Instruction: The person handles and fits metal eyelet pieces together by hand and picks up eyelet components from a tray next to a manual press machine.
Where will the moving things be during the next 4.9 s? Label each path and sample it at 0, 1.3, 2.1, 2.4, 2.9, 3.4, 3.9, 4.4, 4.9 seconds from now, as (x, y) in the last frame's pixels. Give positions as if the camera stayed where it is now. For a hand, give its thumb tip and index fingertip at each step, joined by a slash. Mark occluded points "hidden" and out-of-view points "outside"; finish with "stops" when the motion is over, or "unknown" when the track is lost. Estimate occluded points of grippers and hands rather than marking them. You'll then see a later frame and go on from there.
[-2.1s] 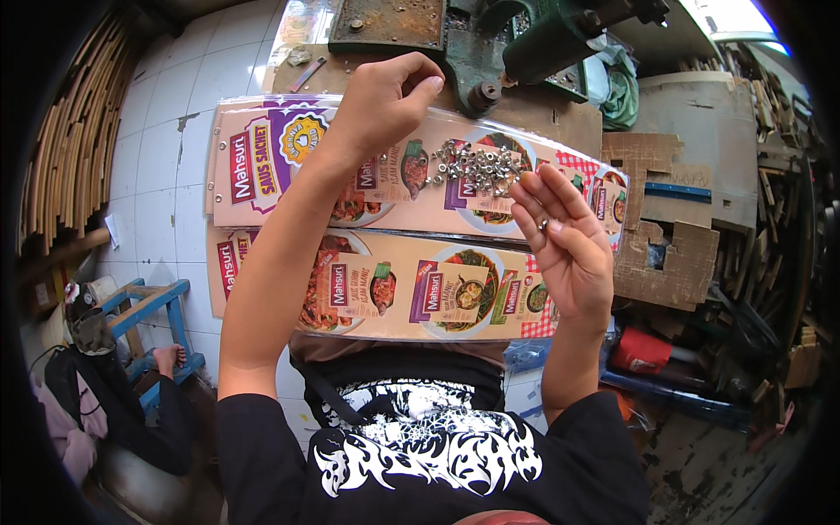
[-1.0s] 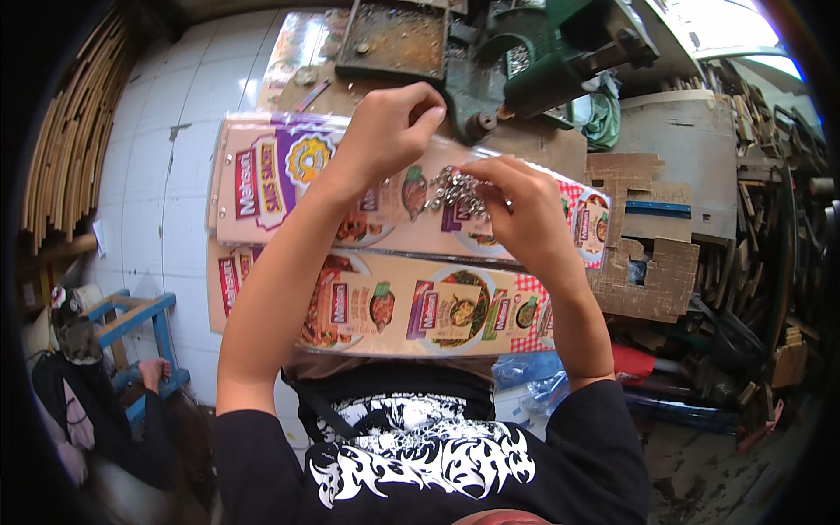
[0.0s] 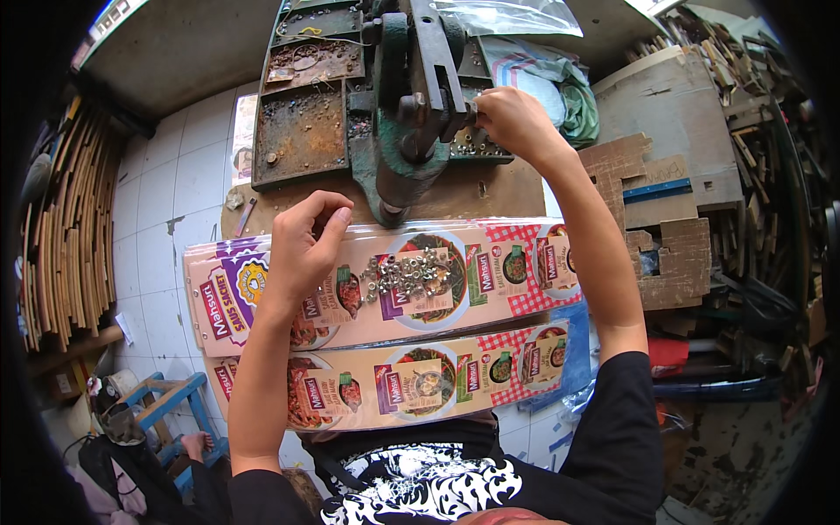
right hand: (481, 121)/(477, 113) (475, 175)/(471, 166) (459, 109)/(441, 101) (483, 110)/(475, 102) (477, 111)/(470, 102) (469, 113)/(469, 109) (478, 107)/(478, 115) (415, 266)/(419, 254) (421, 262)/(424, 250)

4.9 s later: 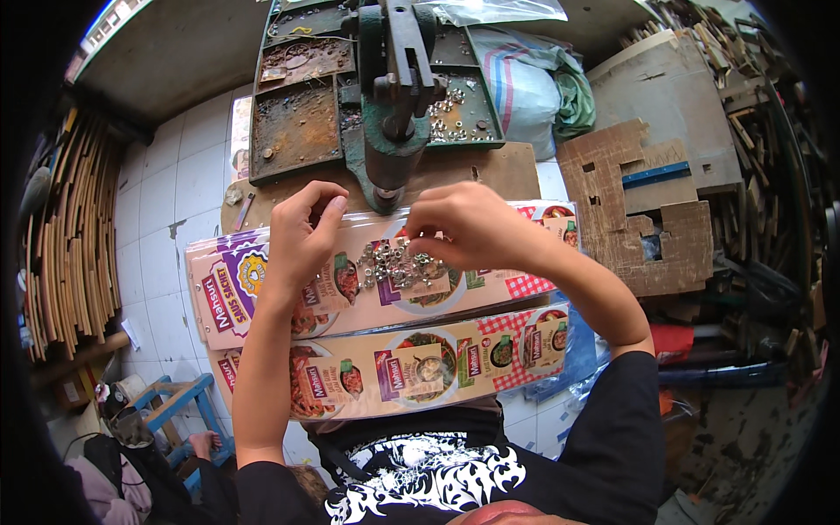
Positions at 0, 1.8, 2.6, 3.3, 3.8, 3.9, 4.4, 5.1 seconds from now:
right hand: (416, 245)/(419, 234) (477, 141)/(444, 135) (477, 120)/(464, 117) (457, 132)/(484, 124) (475, 128)/(487, 126) (477, 128)/(485, 129) (479, 85)/(476, 88) (470, 213)/(452, 226)

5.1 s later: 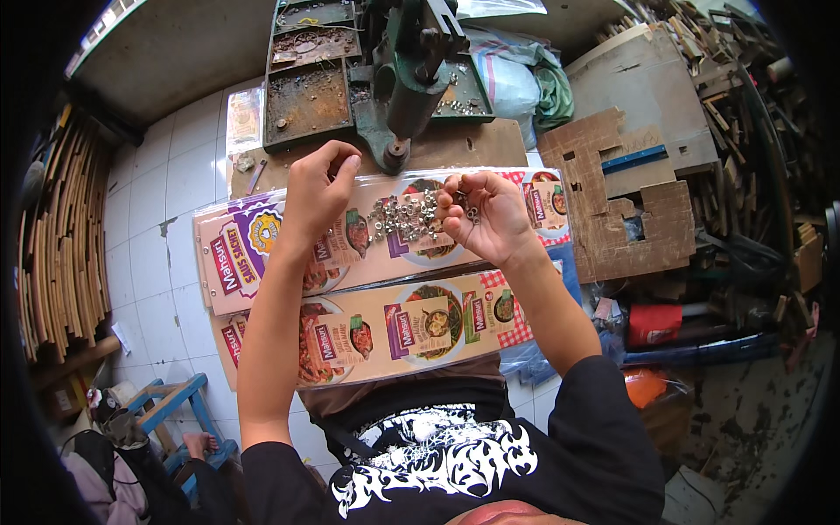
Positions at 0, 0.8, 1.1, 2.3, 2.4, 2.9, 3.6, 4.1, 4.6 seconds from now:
handful of silver metal eyelets: (465, 206) (425, 275) (414, 276) (416, 283) (416, 284) (414, 288) (411, 290) (422, 292) (422, 302)
right hand: (468, 173)/(454, 184) (442, 238)/(404, 245) (428, 253)/(395, 251) (432, 253)/(399, 261) (429, 260)/(398, 261) (427, 280)/(392, 260) (421, 289)/(388, 261) (442, 257)/(387, 257) (439, 272)/(390, 272)

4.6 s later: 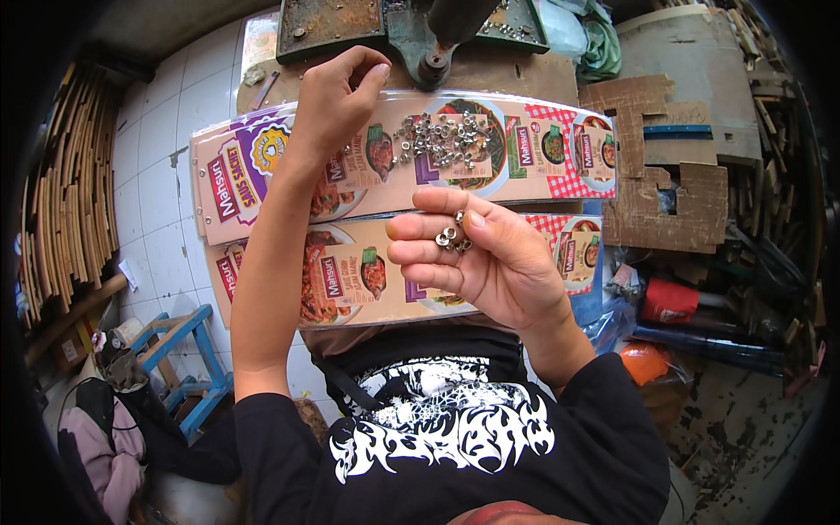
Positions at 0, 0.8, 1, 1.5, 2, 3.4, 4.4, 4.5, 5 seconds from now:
handful of silver metal eyelets: (453, 238) hidden hidden hidden hidden (427, 200) (426, 210) (429, 209) (525, 167)
right hand: (479, 203)/(416, 197) (553, 26)/(541, 58) outside outside outside (445, 165)/(395, 149) (447, 185)/(390, 164) (436, 205)/(387, 169) (545, 142)/(516, 141)

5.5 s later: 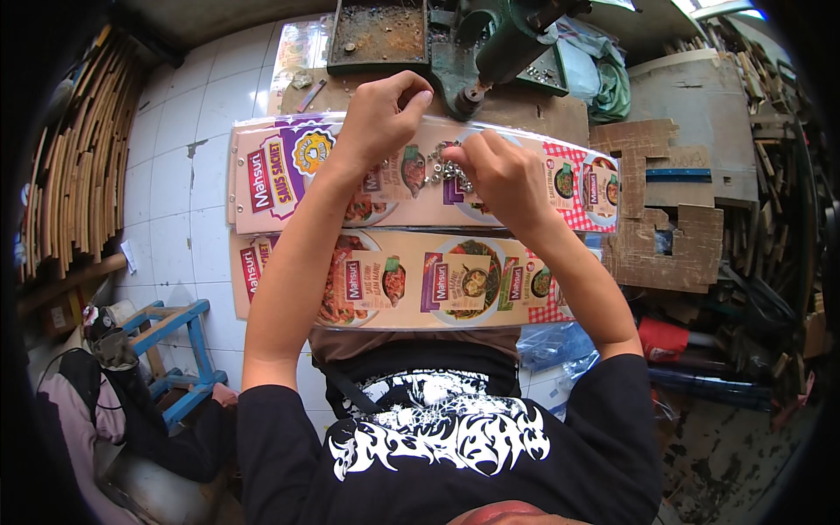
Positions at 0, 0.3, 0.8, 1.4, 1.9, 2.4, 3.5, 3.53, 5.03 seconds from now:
right hand: (452, 150)/(480, 158) (436, 158)/(461, 160) (442, 158)/(456, 156) (445, 159)/(446, 150) (538, 86)/(534, 75) (530, 73)/(522, 61) (538, 70)/(525, 69) (538, 70)/(525, 69) (545, 52)/(540, 50)

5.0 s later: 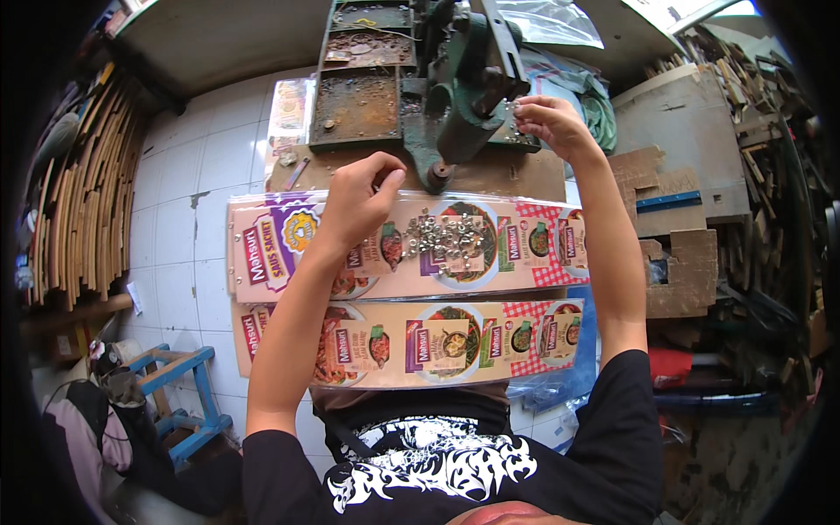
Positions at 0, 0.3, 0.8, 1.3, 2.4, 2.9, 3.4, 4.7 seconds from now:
small bunch of metal eyelets: (518, 118) (529, 136) (481, 281) (416, 346) (418, 361) (432, 372) (430, 387) (433, 368)
left hand: (399, 171)/(399, 168) (405, 170)/(403, 167) (456, 278)/(487, 241) (409, 339)/(423, 326) (407, 346)/(414, 336) (418, 360)/(423, 350) (414, 385)/(425, 374) (379, 360)/(375, 353)
right hand: (521, 107)/(517, 104) (538, 132)/(531, 123) (488, 269)/(480, 257) (430, 333)/(405, 318) (435, 357)/(409, 339) (448, 362)/(414, 345) (448, 382)/(418, 366) (443, 358)/(425, 355)

